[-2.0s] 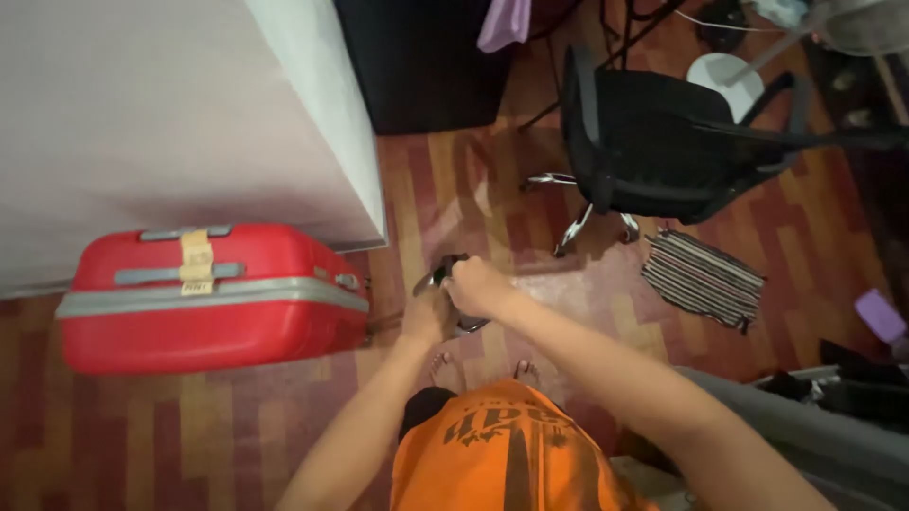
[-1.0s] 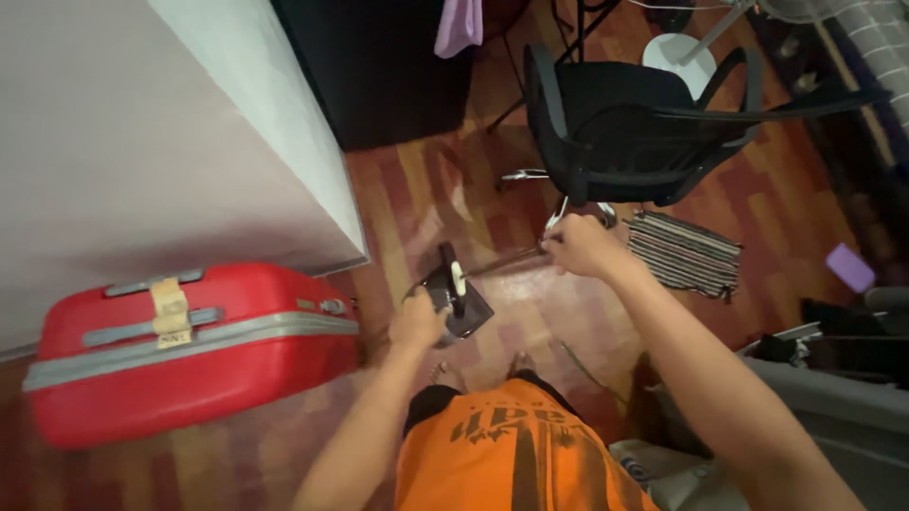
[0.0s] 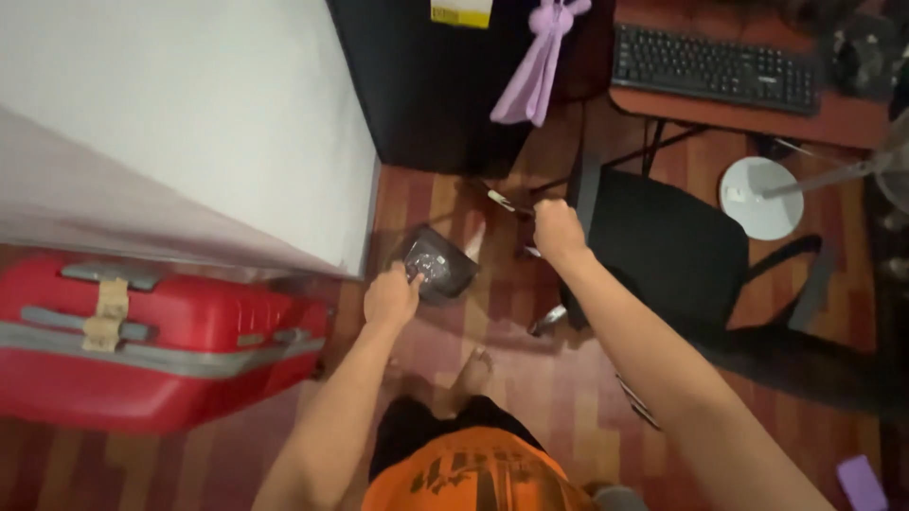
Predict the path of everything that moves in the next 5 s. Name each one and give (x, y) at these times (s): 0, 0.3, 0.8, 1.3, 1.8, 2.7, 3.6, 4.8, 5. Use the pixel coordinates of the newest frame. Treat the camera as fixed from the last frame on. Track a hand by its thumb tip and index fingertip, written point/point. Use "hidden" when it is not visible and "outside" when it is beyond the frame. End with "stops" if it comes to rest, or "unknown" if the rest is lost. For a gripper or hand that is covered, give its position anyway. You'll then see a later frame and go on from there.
dark long-handled dustpan: (435, 267) (426, 239) (408, 228) (402, 231) (398, 229) (396, 224) (413, 238) (448, 261) (455, 271)
brown broom with cream joint: (521, 210) (502, 216) (480, 274) (498, 208) (472, 248) (464, 259) (471, 303) (521, 327) (550, 307)
left hand: (421, 277)/(403, 275) (421, 254)/(404, 250) (410, 245)/(396, 246) (400, 249)/(386, 254) (394, 237)/(381, 243) (396, 228)/(384, 232) (406, 244)/(397, 233) (443, 274)/(431, 265) (450, 291)/(435, 287)
right hand: (541, 220)/(539, 219) (519, 255)/(526, 255) (534, 329)/(522, 319) (519, 236)/(521, 226) (523, 266)/(525, 261) (510, 283)/(513, 285) (511, 361)/(506, 361) (563, 404)/(563, 396) (573, 377)/(572, 365)

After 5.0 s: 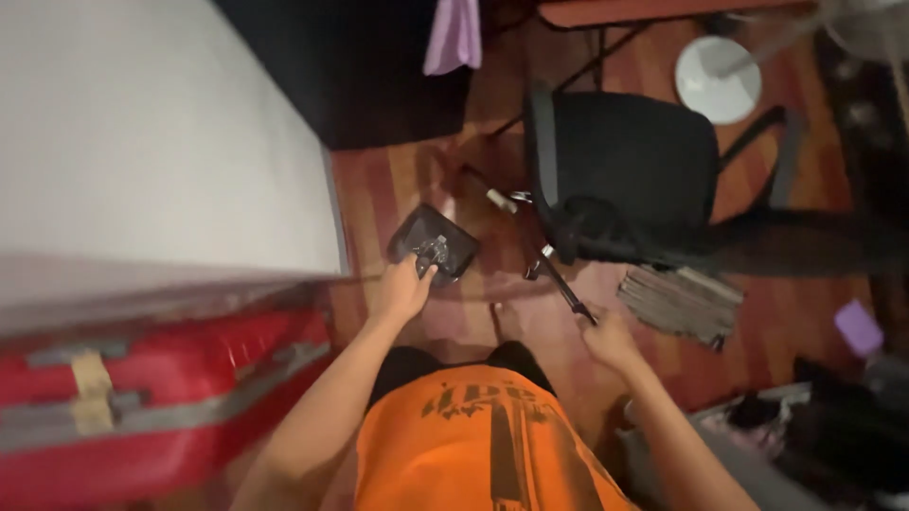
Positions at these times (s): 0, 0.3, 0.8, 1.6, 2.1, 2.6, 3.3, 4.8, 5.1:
dark long-handled dustpan: (433, 246) (466, 285) (494, 376) (555, 435) (642, 468) (669, 494) (676, 506) (872, 472) (856, 459)
brown broom with cream joint: (538, 253) (533, 238) (528, 287) (591, 317) (581, 293) (644, 382) (653, 357) (704, 350) (807, 372)
left hand: (434, 266)/(419, 266) (460, 303)/(442, 305) (490, 408)/(474, 415) (555, 461)/(534, 461) (647, 493)/(631, 499) outside outside (887, 502)/outside (875, 487)/(863, 499)
right hand: (578, 315)/(574, 303) (594, 282)/(588, 273) (581, 305)/(574, 298) (667, 312)/(654, 299) (628, 277)/(619, 274) (702, 357)/(686, 351) (730, 339)/(709, 325) (745, 316)/(724, 310) (842, 328)/(819, 335)

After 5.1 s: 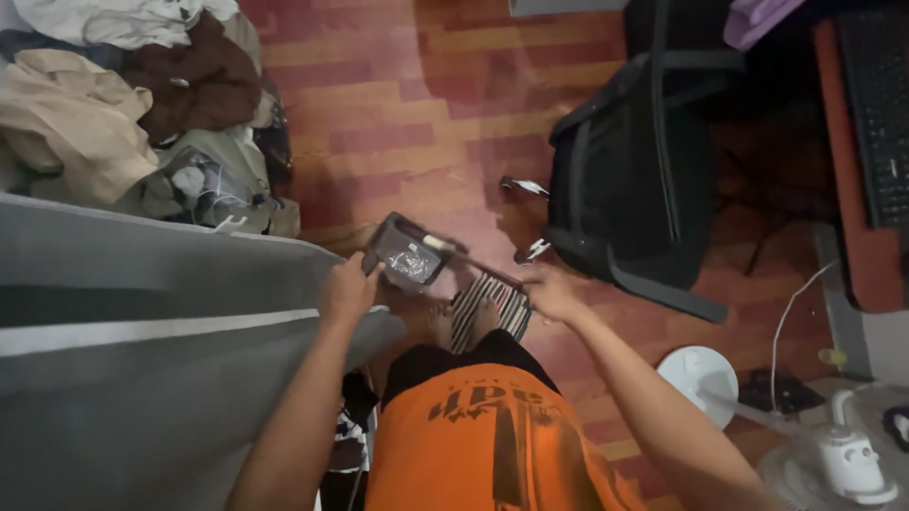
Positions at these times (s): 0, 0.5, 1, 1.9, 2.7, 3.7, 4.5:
dark long-handled dustpan: (408, 257) (410, 264) (412, 273) (439, 327) (424, 384) (429, 433) outside
brown broom with cream joint: (477, 264) (515, 221) (481, 282) (549, 305) (532, 327) (498, 442) (603, 440)
left hand: (382, 264)/(364, 265) (379, 278)/(360, 278) (385, 282)/(366, 284) (407, 349)/(388, 351) (390, 398)/(372, 389) (412, 441)/(389, 429) outside
right hand: (527, 286)/(513, 280) (575, 262)/(571, 258) (545, 312)/(537, 307) (597, 355)/(591, 342) (584, 368)/(581, 354) (575, 475)/(576, 476) (684, 480)/(673, 461)

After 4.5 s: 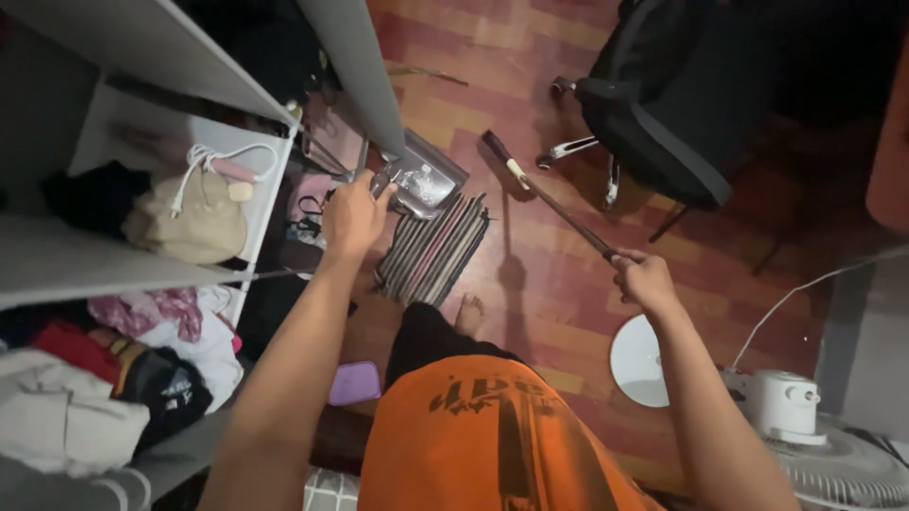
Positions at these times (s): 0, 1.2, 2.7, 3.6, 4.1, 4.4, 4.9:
dark long-handled dustpan: (423, 177) (377, 251) (352, 272) (361, 265) stops
brown broom with cream joint: (555, 207) (520, 194) (472, 298) (471, 338) (502, 289) (483, 300) (531, 267)
left hand: (395, 187)/(373, 184) (347, 250)/(327, 241) (306, 275)/(291, 263) (308, 271)/(291, 265) stops
right hand: (618, 259)/(614, 253) (549, 229)/(552, 239) (559, 344)/(555, 337) (545, 359)/(538, 349) (566, 303)/(573, 311) (559, 322)/(558, 319) (588, 295)/(591, 306)

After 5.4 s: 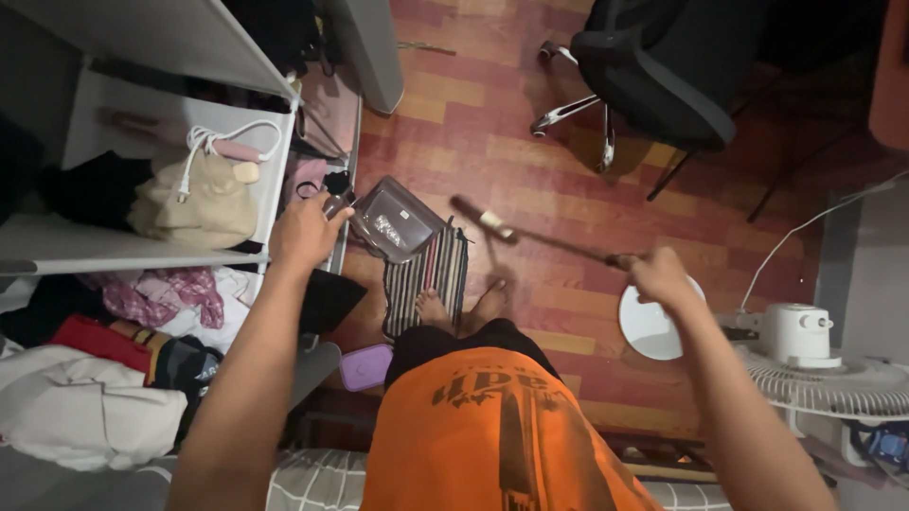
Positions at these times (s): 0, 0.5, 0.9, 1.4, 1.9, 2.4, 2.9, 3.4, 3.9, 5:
dark long-handled dustpan: (393, 221) (389, 223) (427, 201) (439, 200) (439, 202) (453, 201) (546, 212) (596, 251) (620, 259) (620, 294)
brown broom with cream joint: (547, 241) (542, 214) (593, 214) (517, 238) (561, 220) (534, 258) (684, 290) (632, 299) (676, 306) (666, 371)
left hand: (350, 212)/(329, 207) (362, 216)/(344, 214) (392, 195)/(378, 191) (421, 186)/(406, 178) (420, 183)/(403, 173) (430, 184)/(412, 177) (527, 216)/(511, 204) (582, 242)/(567, 232) (591, 256)/(571, 247) (596, 293)/(584, 282)
right hand: (626, 258)/(620, 264) (607, 233)/(619, 246) (681, 254)/(677, 253) (562, 270)/(567, 293) (635, 253)/(629, 259) (610, 297)/(596, 294) (736, 347)/(722, 357) (660, 343)/(657, 350) (743, 370)/(723, 363) (692, 429)/(680, 422)

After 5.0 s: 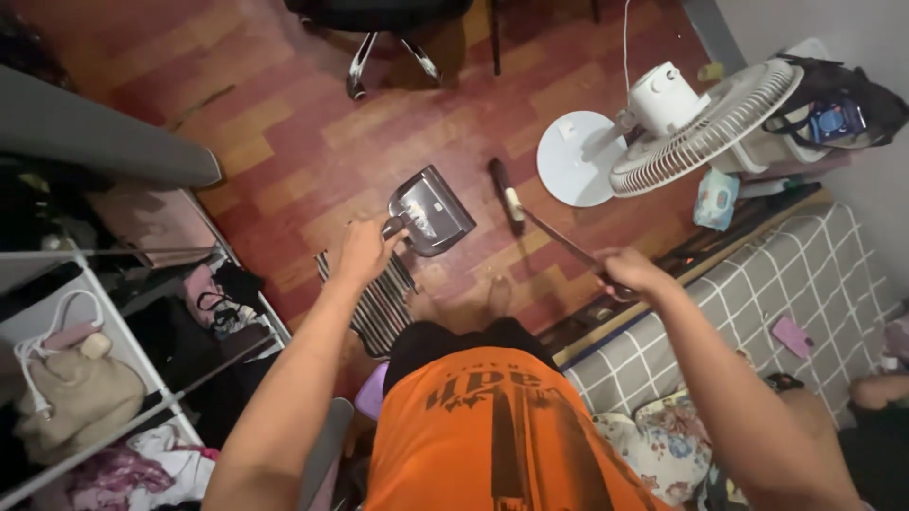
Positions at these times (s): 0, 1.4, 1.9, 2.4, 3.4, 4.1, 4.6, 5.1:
dark long-handled dustpan: (430, 213) (523, 229) (496, 216) (471, 188) (448, 97) (547, 6) (554, 2) outside
brown broom with cream joint: (551, 233) (589, 226) (560, 226) (579, 183) (551, 122) (639, 9) (627, 46) outside
left hand: (407, 231)/(394, 227) (495, 238)/(478, 231) (468, 222)/(450, 218) (441, 195)/(425, 193) (430, 111)/(414, 111) (533, 23)/(517, 22) (536, 15)/(517, 9) outside
right hand: (602, 265)/(590, 266) (655, 276)/(637, 259) (594, 255)/(587, 265) (641, 210)/(625, 202) (621, 156)/(609, 151) (655, 41)/(653, 43) (694, 51)/(686, 58) (700, 11)/(695, 16)

